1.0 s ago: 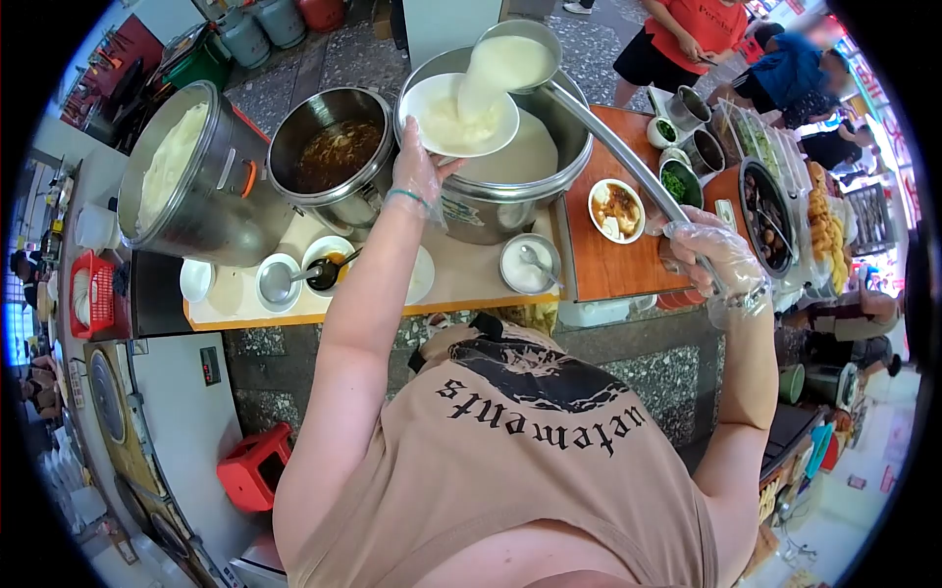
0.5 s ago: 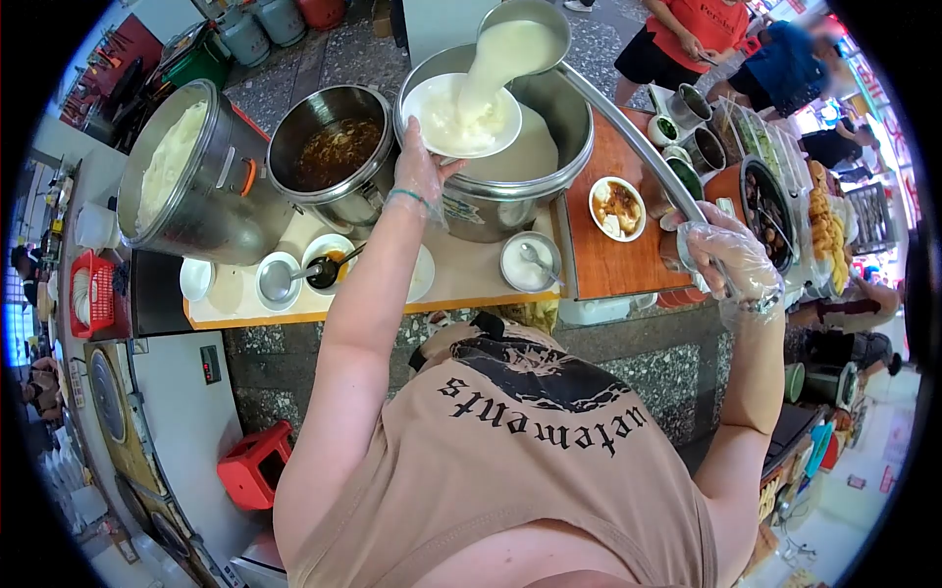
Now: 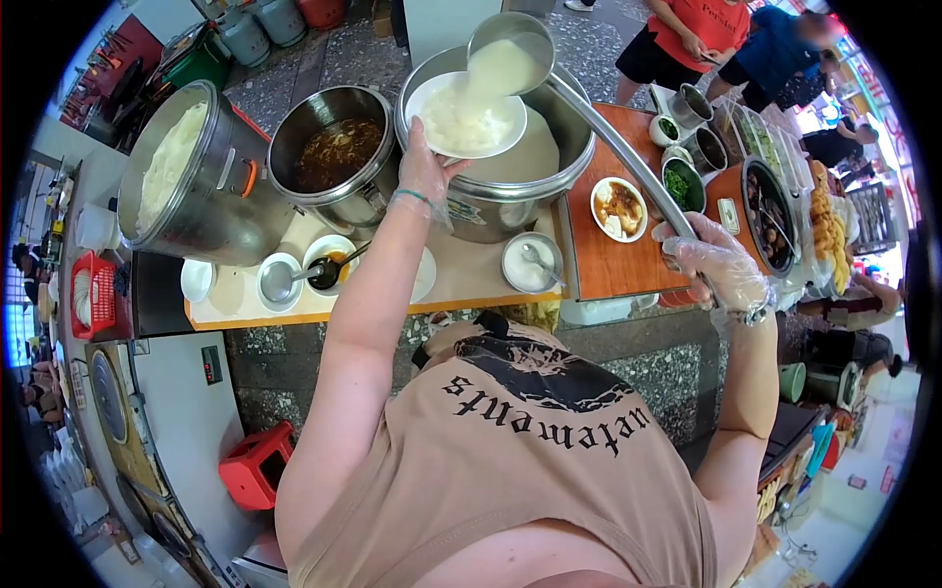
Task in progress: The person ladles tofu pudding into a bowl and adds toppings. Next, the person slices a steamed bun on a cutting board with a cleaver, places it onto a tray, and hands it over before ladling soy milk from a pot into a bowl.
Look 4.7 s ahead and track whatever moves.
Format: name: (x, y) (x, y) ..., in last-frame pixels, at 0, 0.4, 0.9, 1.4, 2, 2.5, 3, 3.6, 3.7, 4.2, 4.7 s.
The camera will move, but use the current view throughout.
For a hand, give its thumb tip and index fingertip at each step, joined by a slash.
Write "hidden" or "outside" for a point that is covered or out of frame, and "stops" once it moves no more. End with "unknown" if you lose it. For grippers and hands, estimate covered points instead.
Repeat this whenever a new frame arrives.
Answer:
white bowl of soy milk: (467, 116) (466, 117) (466, 117) (458, 116) (441, 116) (433, 118) (428, 134) (592, 113) (635, 109) (687, 118) (643, 130)
long-handled steel ladle: (586, 113) (592, 93) (582, 114) (598, 123) (555, 125) (561, 131) (509, 147) (518, 143) (520, 142) (527, 139) (527, 139)
left hand: (416, 118)/(440, 118) (415, 120)/(441, 120) (415, 120)/(440, 119) (404, 120)/(435, 116) (387, 115)/(418, 115) (379, 115)/(411, 115) (365, 129)/(400, 124) (547, 87)/(555, 96) (585, 84)/(590, 94) (654, 101)/(664, 110) (614, 117)/(630, 121)
right hand: (677, 243)/(667, 235) (685, 244)/(673, 229) (667, 253)/(659, 244) (670, 235)/(646, 231) (614, 271)/(613, 254) (617, 230)/(591, 230) (549, 158)/(545, 168) (675, 98)/(634, 102) (702, 94)/(656, 97) (731, 104)/(694, 104) (675, 114)/(653, 118)

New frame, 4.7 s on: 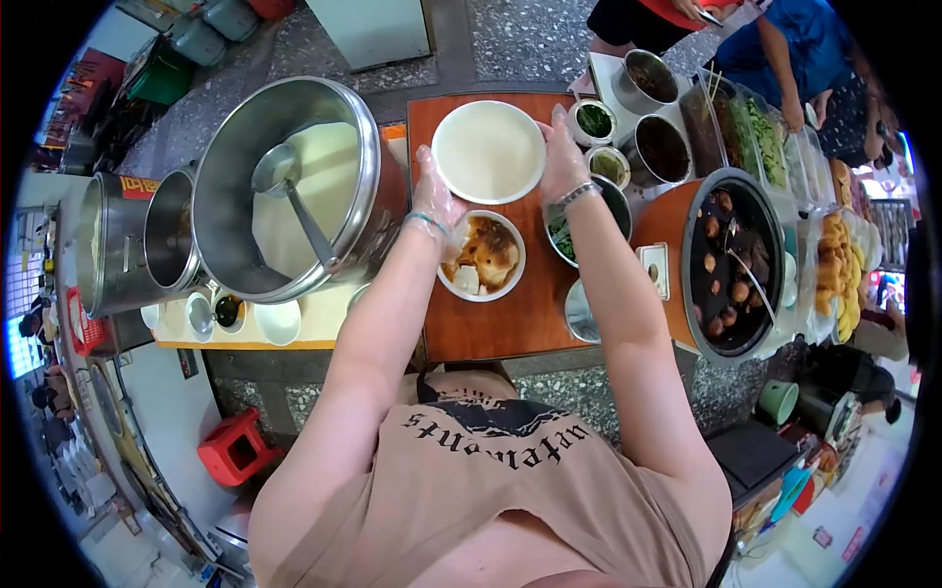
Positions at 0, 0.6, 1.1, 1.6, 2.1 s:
long-handled steel ladle: (302, 215) (302, 215) (302, 215) (293, 206) (275, 241)
left hand: (425, 147)/(469, 139) (426, 154)/(446, 152) (414, 160)/(427, 160) (371, 344)/(367, 327) (268, 403)/(270, 380)
right hand: (556, 112)/(522, 123) (533, 123)/(503, 132) (523, 116)/(517, 124) (317, 259)/(313, 234) (315, 353)/(317, 338)

